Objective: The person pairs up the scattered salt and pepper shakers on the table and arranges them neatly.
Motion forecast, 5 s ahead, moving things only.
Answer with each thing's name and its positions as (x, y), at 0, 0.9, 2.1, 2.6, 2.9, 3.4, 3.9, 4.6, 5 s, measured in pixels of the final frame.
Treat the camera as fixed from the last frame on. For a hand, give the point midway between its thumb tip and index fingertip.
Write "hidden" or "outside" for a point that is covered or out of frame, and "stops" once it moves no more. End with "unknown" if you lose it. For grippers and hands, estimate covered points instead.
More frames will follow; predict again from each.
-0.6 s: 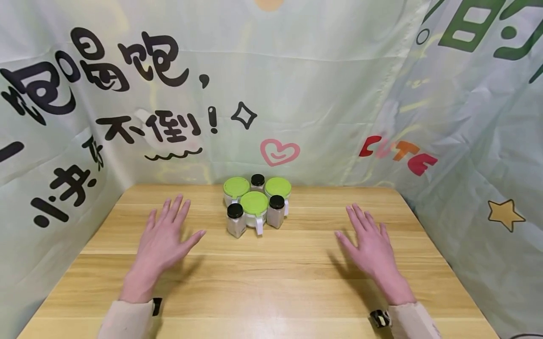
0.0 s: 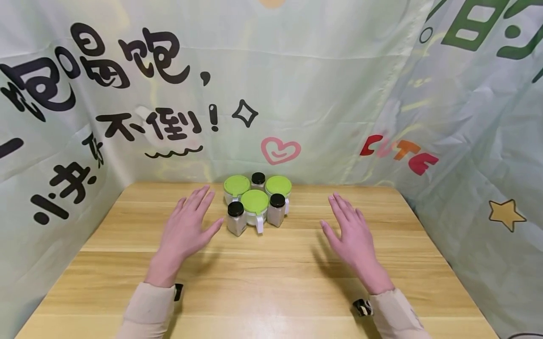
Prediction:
green-lidded seasoning jar: (255, 206) (255, 206) (257, 203) (258, 205) (260, 208) (267, 213) (272, 219) (281, 231) (290, 239)
black-capped shaker: (277, 210) (277, 210) hidden hidden hidden (287, 218) (293, 225) (304, 236) (314, 245)
left hand: (222, 207) (264, 204) (269, 212) (272, 215) (275, 217) (282, 223) (287, 229) (295, 244) (304, 254)
right hand: (331, 211) (295, 209) (278, 209) (280, 211) (284, 214) (292, 220) (299, 225) (311, 238) (320, 246)

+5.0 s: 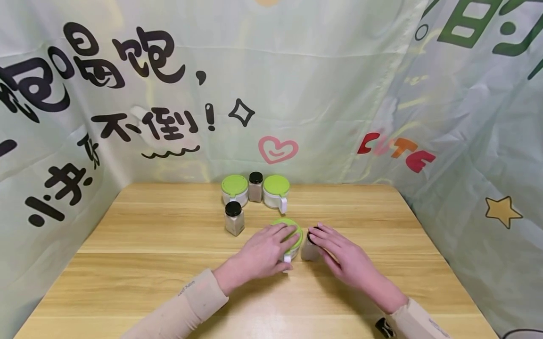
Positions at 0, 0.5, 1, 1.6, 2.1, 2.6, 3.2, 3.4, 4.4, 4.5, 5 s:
green-lidded seasoning jar: (287, 238) (305, 251) (322, 261) (341, 263) (351, 265) (351, 265) (345, 262) stops
black-capped shaker: (311, 244) (328, 255) (345, 262) (364, 263) (375, 263) stops
left hand: (302, 253) (321, 267) (339, 278) (361, 280) (370, 280) (359, 266) (307, 225) (284, 212) (233, 183) (231, 182) (235, 185)
right hand: (317, 245) (338, 257) (357, 264) (378, 266) (387, 265) (386, 255) (342, 240) (319, 236) (254, 217) (249, 216) (232, 218)

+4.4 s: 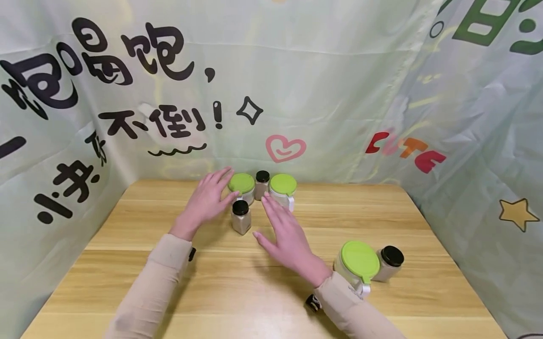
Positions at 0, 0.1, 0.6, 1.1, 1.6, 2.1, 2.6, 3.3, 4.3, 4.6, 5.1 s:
green-lidded seasoning jar: (242, 188) (242, 188) (242, 188) (243, 187) (242, 190) (243, 198) (243, 207) (249, 224) (260, 249) (264, 253) (272, 260)
black-capped shaker: (241, 218) (241, 218) (239, 216) (239, 216) (241, 218) (249, 222) (259, 226) (271, 236) (285, 252) (290, 257) (299, 265)
right hand: (263, 217) (258, 216) (240, 217) (238, 218) (240, 220) (250, 223) (260, 227) (275, 236) (291, 253) (295, 259) (303, 266)

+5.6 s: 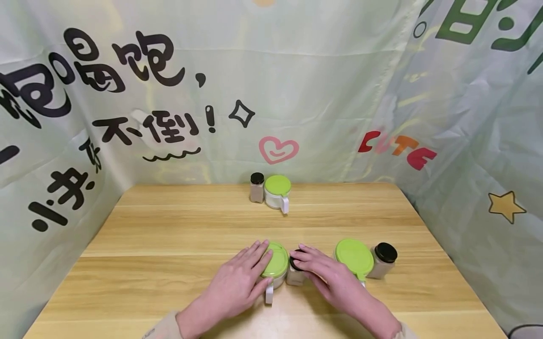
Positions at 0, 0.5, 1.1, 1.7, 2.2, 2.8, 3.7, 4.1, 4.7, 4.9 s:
green-lidded seasoning jar: (277, 190) (277, 190) (277, 190) (277, 190) (277, 190) (277, 190) (269, 201) (260, 204) (248, 206) (243, 207)
left hand: (277, 267) (277, 266) (273, 223) (288, 199) (290, 196) (291, 198) (281, 211) (271, 213) (257, 215) (252, 216)
right hand: (304, 271) (303, 271) (329, 246) (337, 204) (321, 186) (298, 178) (281, 176) (271, 178) (262, 182) (261, 183)

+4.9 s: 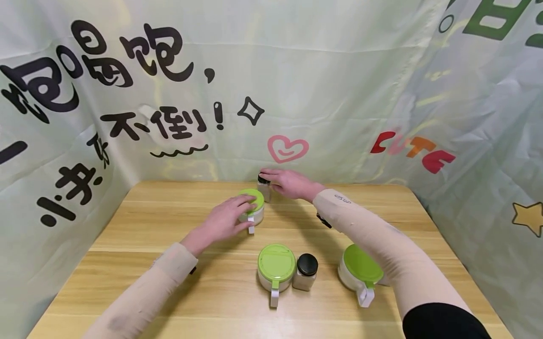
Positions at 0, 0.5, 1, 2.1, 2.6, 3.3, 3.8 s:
green-lidded seasoning jar: (250, 207) (241, 208) (235, 213) (220, 232) (213, 243) (205, 255) (201, 262)
black-capped shaker: (264, 187) (261, 193) (256, 203) (246, 230) (241, 241) (234, 261) (227, 266)
left hand: (260, 216) (249, 218) (241, 223) (223, 247) (216, 260) (206, 273) (202, 282)
right hand: (269, 182) (265, 187) (260, 196) (248, 225) (243, 239) (234, 263) (226, 269)

